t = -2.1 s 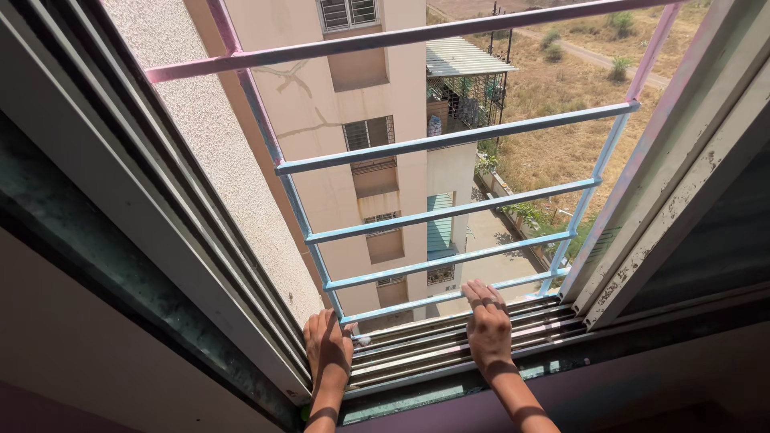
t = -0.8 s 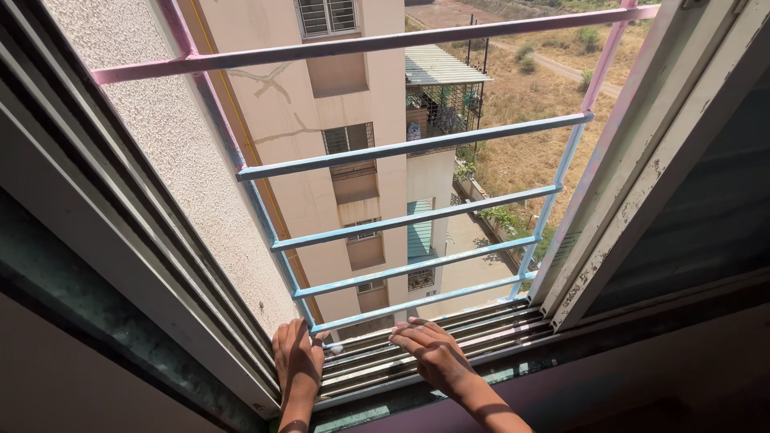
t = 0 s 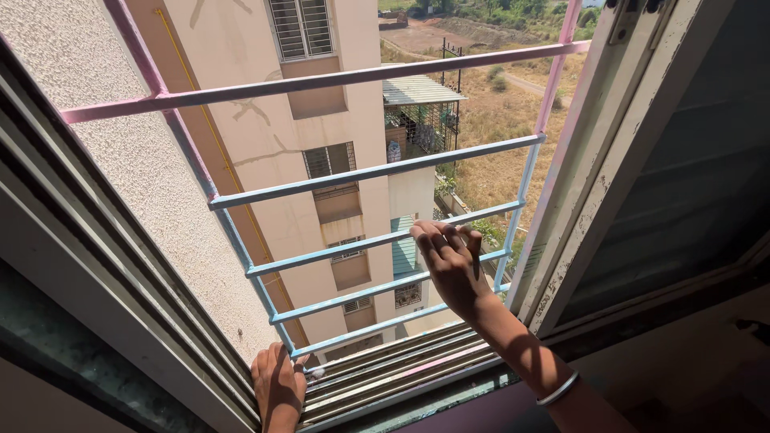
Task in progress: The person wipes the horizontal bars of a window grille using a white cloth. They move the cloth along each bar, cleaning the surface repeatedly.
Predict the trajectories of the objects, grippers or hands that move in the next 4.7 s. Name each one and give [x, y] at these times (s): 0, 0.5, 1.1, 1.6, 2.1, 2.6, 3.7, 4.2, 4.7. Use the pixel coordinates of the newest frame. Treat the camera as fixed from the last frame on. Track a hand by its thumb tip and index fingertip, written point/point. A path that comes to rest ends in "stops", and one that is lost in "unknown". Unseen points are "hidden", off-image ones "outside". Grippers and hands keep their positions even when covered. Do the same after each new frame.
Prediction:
small white cloth: [417, 231] [467, 204] [447, 210] [453, 206] [500, 193] [437, 213] [378, 231] [503, 195] [485, 200]
left hand: [296, 369]/[286, 348] [299, 364]/[287, 347] [308, 360]/[294, 342] [306, 360]/[293, 340] [306, 363]/[294, 344] [315, 362]/[300, 349] [311, 367]/[301, 348] [303, 364]/[296, 344] [310, 344]/[293, 345]
right hand: [436, 242]/[421, 224] [466, 224]/[453, 204] [476, 227]/[463, 203] [467, 225]/[458, 197] [485, 220]/[481, 191] [437, 237]/[432, 204] [400, 246]/[379, 223] [487, 229]/[484, 200] [478, 228]/[473, 197]

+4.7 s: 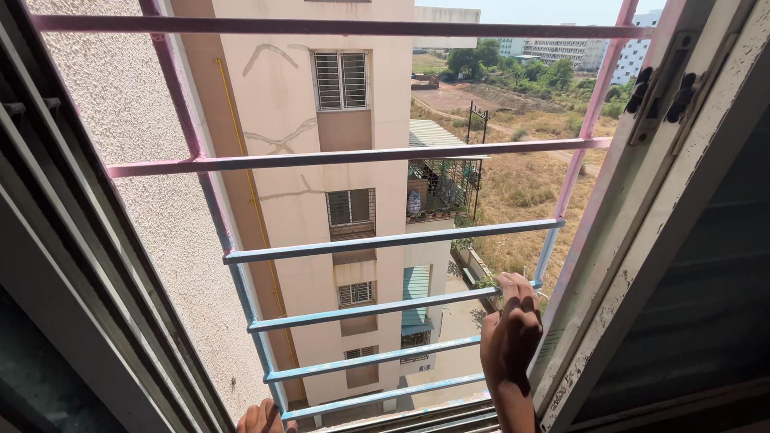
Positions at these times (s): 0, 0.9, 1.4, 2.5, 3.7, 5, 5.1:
small white cloth: [500, 283] [416, 291] [359, 303] [347, 315] [442, 295] [405, 300] [450, 289]
left hand: [302, 405]/[284, 403] [296, 430]/[293, 402] [297, 432]/[289, 413] [292, 415]/[283, 403] [292, 395]/[278, 372] [306, 415]/[285, 397] [300, 421]/[281, 404]
right hand: [491, 311]/[487, 278] [411, 316]/[411, 289] [374, 331]/[368, 297] [374, 343]/[346, 311] [475, 310]/[455, 286] [432, 315]/[418, 290] [456, 326]/[448, 286]

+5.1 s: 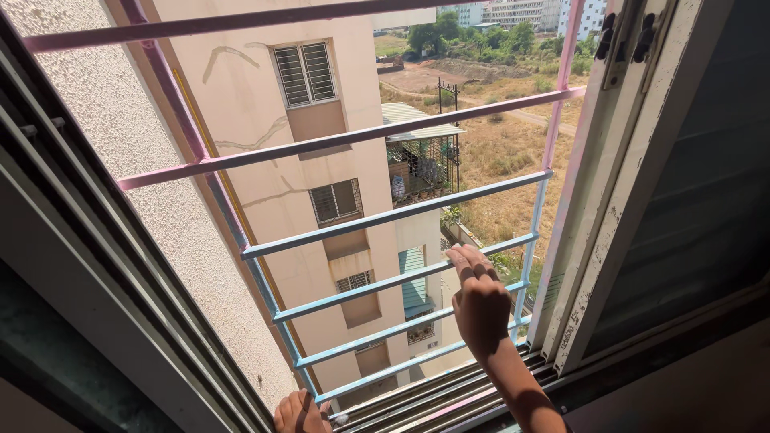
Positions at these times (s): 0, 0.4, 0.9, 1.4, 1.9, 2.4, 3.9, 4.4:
small white cloth: [452, 254] [415, 265] [428, 263] [393, 274] [345, 283] [295, 303] [493, 237] [475, 247]
left hand: [328, 403]/[307, 391] [328, 403]/[311, 384] [323, 407]/[316, 387] [321, 410]/[318, 389] [324, 401]/[309, 387] [325, 397]/[311, 385] [327, 386]/[307, 384] [324, 395]/[305, 392]
right hand: [463, 286]/[451, 250] [425, 292]/[416, 257] [421, 300]/[415, 259] [394, 306]/[385, 273] [359, 307]/[352, 277] [328, 315]/[311, 292] [491, 272]/[486, 237] [508, 266]/[490, 237]

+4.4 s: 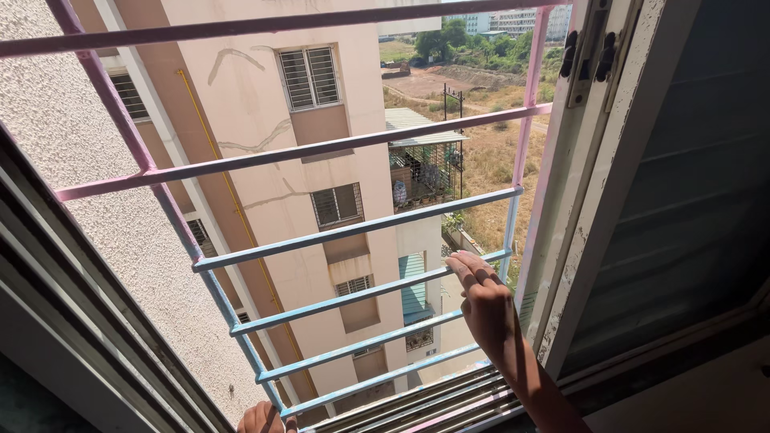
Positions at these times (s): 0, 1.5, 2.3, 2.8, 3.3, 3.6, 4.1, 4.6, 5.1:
small white cloth: [451, 261] [477, 255] [321, 298] [328, 290] [338, 292] [274, 313] [314, 311] [351, 291] [412, 270]
left hand: [298, 407]/[280, 403] [295, 420]/[289, 401] [294, 424]/[287, 404] [294, 421]/[285, 403] [296, 420]/[283, 404] [293, 422]/[279, 401] stops
right hand: [484, 282]/[466, 251] [479, 282]/[469, 248] [334, 320]/[328, 296] [323, 315]/[324, 286] [335, 321]/[335, 288] [287, 339]/[276, 312] [318, 337]/[304, 308] [384, 310]/[368, 284] [440, 290]/[420, 264]

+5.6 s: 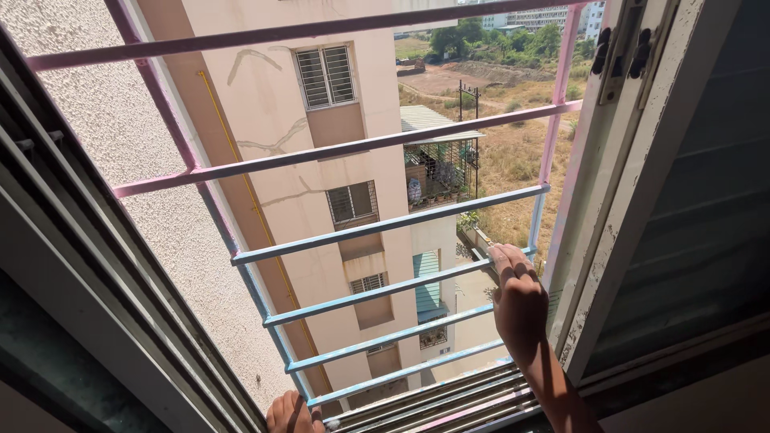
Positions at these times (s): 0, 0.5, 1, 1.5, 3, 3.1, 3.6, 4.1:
small white cloth: [493, 253] [494, 253] [493, 251] [503, 253] [393, 279] [369, 288] [396, 273] [388, 289]
left hand: [314, 413]/[305, 397] [314, 417]/[303, 402] [316, 415]/[303, 398] [320, 414]/[305, 398] [335, 409]/[313, 404] [334, 373]/[333, 368] [397, 300]/[394, 269] [377, 293]/[386, 277]
right hand: [493, 283]/[481, 250] [490, 278]/[486, 246] [513, 279]/[505, 244] [526, 273]/[497, 254] [423, 299]/[407, 274] [405, 308]/[379, 283] [421, 289]/[400, 266] [472, 253]/[464, 241]

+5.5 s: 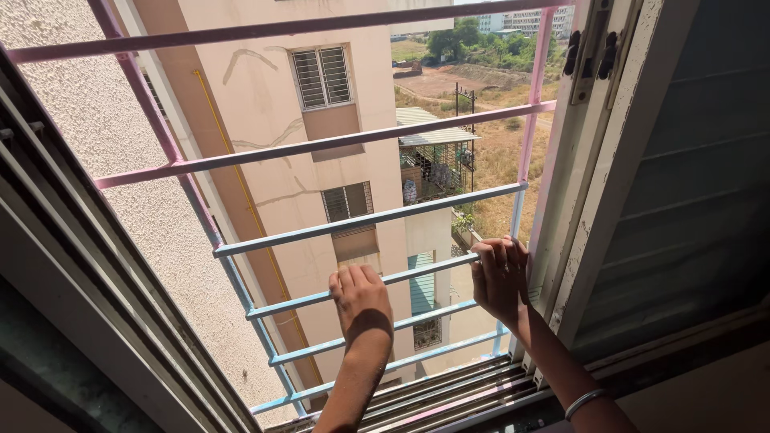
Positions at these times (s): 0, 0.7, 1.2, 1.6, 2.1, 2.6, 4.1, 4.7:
left hand: [374, 291]/[363, 271] [320, 306]/[338, 274] [330, 303]/[336, 282] [306, 310]/[311, 288] [287, 324]/[291, 299] [327, 300]/[331, 277] [365, 288]/[370, 273] [429, 298]/[429, 269]
right hand: [475, 261]/[475, 251] [458, 308]/[465, 287] [460, 297]/[476, 311] [458, 291]/[470, 304] stops

